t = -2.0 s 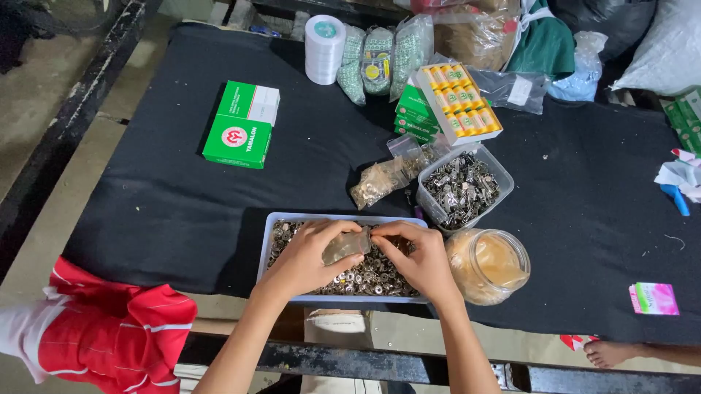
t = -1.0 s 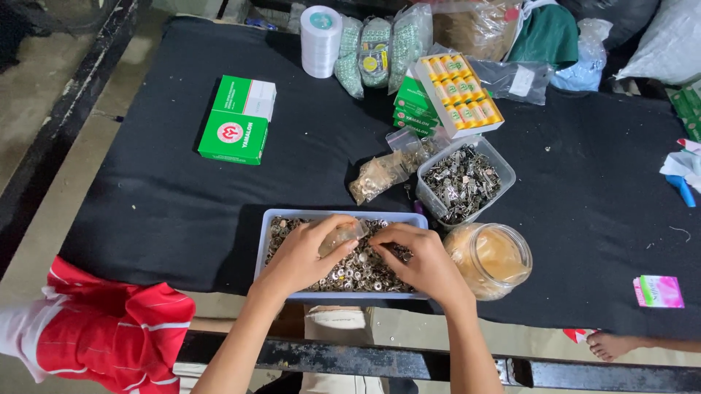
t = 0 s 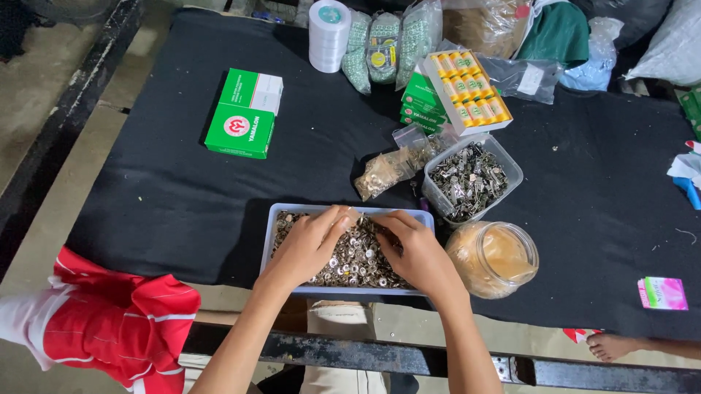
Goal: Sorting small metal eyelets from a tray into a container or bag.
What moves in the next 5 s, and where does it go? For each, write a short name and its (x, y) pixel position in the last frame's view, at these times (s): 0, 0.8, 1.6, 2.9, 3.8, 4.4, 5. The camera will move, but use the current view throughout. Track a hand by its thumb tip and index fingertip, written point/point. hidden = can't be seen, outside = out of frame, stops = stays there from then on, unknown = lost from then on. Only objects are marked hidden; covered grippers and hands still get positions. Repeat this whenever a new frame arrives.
small clear zip bag: (344, 221) (348, 227) (343, 219) (333, 239) (316, 237) (325, 232) (320, 222)
left hand: (345, 225)/(348, 218) (343, 227)/(353, 223) (345, 223)/(352, 208) (348, 258)/(348, 239) (316, 252)/(305, 245) (335, 238)/(330, 231) (332, 235)/(330, 229)
right hand: (381, 234)/(370, 220) (368, 269)/(360, 235) (379, 242)/(364, 230) (363, 250)/(359, 236) (360, 259)/(354, 232) (354, 271)/(354, 234) (345, 269)/(343, 264)

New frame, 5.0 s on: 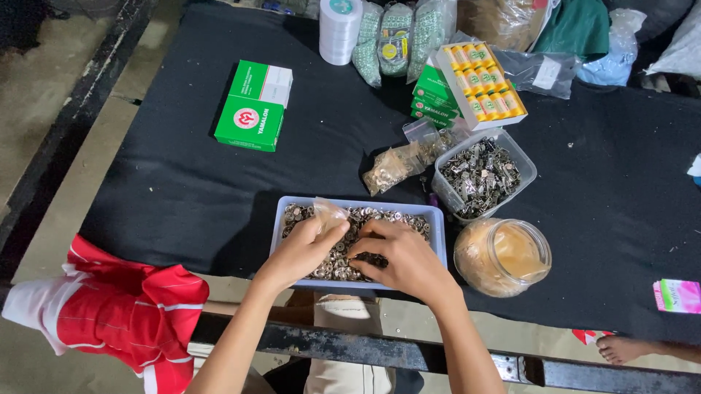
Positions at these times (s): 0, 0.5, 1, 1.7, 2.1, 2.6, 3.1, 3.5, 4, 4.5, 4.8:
small clear zip bag: (329, 216) (335, 241) (348, 240) (349, 242) (347, 241) (333, 226) stops
left hand: (341, 228)/(338, 222) (351, 246)/(360, 230) (359, 250)/(362, 246) (359, 253)/(360, 248) (358, 251)/(362, 238) (345, 233)/(355, 226) (338, 235)/(349, 222) (326, 225)/(341, 229) (325, 227)/(333, 224) (329, 222)/(344, 230) (325, 221)/(339, 245)
right hand: (353, 262)/(351, 257) (374, 230)/(368, 231) (369, 238)/(363, 236) (368, 244)/(361, 243) (371, 240)/(364, 241) (382, 238)/(374, 234) (362, 256)/(359, 245) (359, 253)/(357, 243) (358, 257)/(354, 248) (357, 260)/(348, 249) (358, 260)/(353, 255)

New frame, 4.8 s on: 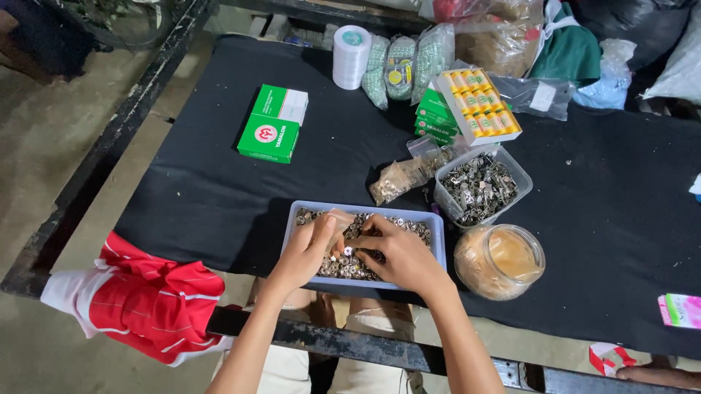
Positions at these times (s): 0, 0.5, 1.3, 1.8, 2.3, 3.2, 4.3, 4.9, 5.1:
small clear zip bag: (337, 223) (338, 227) (338, 223) (342, 224) (361, 237) (359, 240) (361, 242) (359, 243) (377, 231)
left hand: (333, 218)/(345, 242) (333, 212)/(342, 247) (342, 214)/(354, 205) (350, 231)/(357, 210) (376, 256)/(377, 215) (372, 263)/(378, 225) (371, 263)/(378, 228) (368, 261)/(373, 217) (362, 249)/(364, 209)
right hand: (362, 256)/(357, 252) (358, 253)/(356, 252) (352, 257)/(347, 250) (355, 250)/(353, 244) (388, 239)/(386, 236) (386, 243)/(383, 241) (392, 245)/(382, 240) (376, 250)/(380, 234) (401, 244)/(411, 236)

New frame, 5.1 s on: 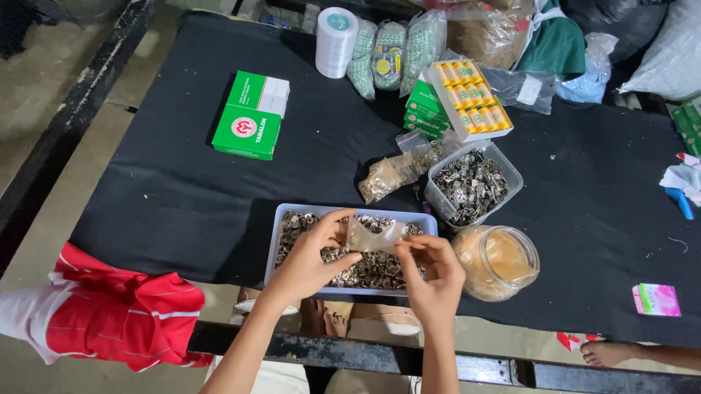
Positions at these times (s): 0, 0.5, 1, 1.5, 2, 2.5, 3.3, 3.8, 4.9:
small clear zip bag: (373, 235) (377, 233) (373, 237) (368, 237) (370, 233) (366, 235) (368, 198) (357, 209) (354, 209)
left hand: (359, 256)/(358, 213) (353, 245)/(355, 227) (355, 246)/(362, 226) (355, 246)/(351, 234) (340, 230)/(351, 230) (379, 240)/(396, 227) (381, 183)/(393, 182) (372, 219)/(380, 204) (365, 205)/(377, 193)
right hand: (399, 249)/(409, 239) (404, 247)/(413, 239) (400, 251)/(408, 242) (398, 252)/(413, 241) (395, 247)/(403, 234) (386, 252)/(386, 252) (371, 236)/(366, 233) (382, 232)/(383, 223) (383, 226)/(377, 218)

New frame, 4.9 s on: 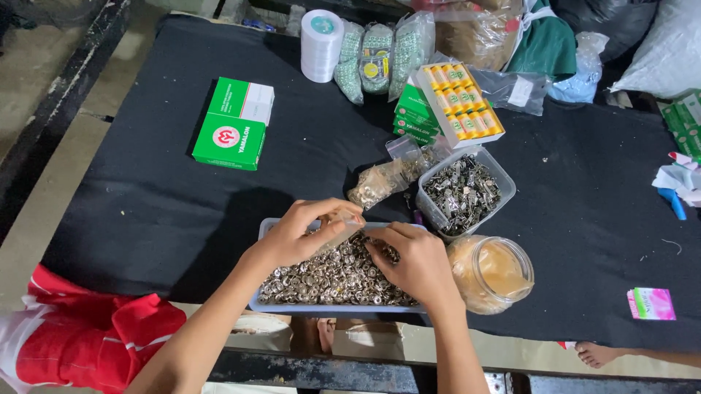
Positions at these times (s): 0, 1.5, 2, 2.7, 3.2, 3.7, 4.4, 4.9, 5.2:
small clear zip bag: (340, 229) (321, 209) (325, 210) (334, 230) stops
left hand: (351, 225)/(364, 210) (310, 188)/(351, 191) (319, 192)/(355, 199) (350, 244)/(366, 221) (354, 251)/(360, 230) (352, 246)/(358, 235) (355, 252)/(359, 238) (353, 243)/(357, 241) (350, 243)/(356, 245)
right hand: (371, 244)/(364, 235) (354, 257)/(353, 233) (317, 281)/(344, 242) (353, 248)/(352, 240) (379, 255)/(354, 224) (367, 254)/(356, 237) (363, 247)/(355, 243) (359, 252)/(353, 247) (358, 249)/(358, 233)

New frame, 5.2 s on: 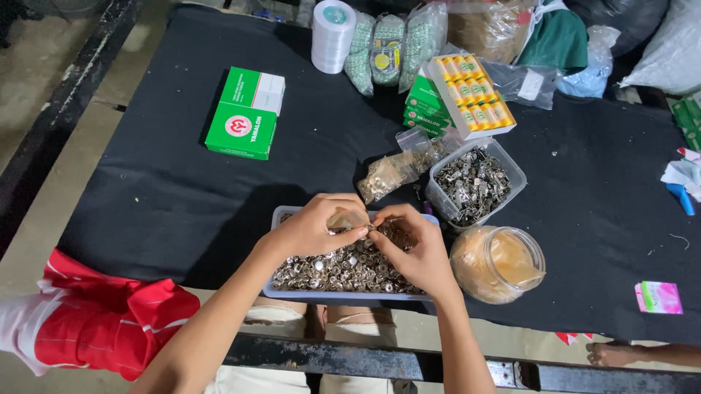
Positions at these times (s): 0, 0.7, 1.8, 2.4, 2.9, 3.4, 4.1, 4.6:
small clear zip bag: (348, 220) (353, 223) (343, 200) (344, 212) (349, 220) (356, 227) (345, 201) (340, 204)
left hand: (365, 230)/(370, 233) (366, 228)/(377, 228) (348, 195)/(369, 195) (361, 213)/(373, 212) (367, 221)/(376, 216) (374, 241)/(376, 220) (345, 194)/(371, 194) (351, 200)/(372, 200)
right hand: (371, 236)/(372, 221) (380, 223)/(379, 221) (364, 250)/(364, 241) (366, 246)/(363, 246) (394, 221)/(386, 248) (390, 223)/(386, 244) (346, 260)/(345, 255) (324, 266)/(321, 263)

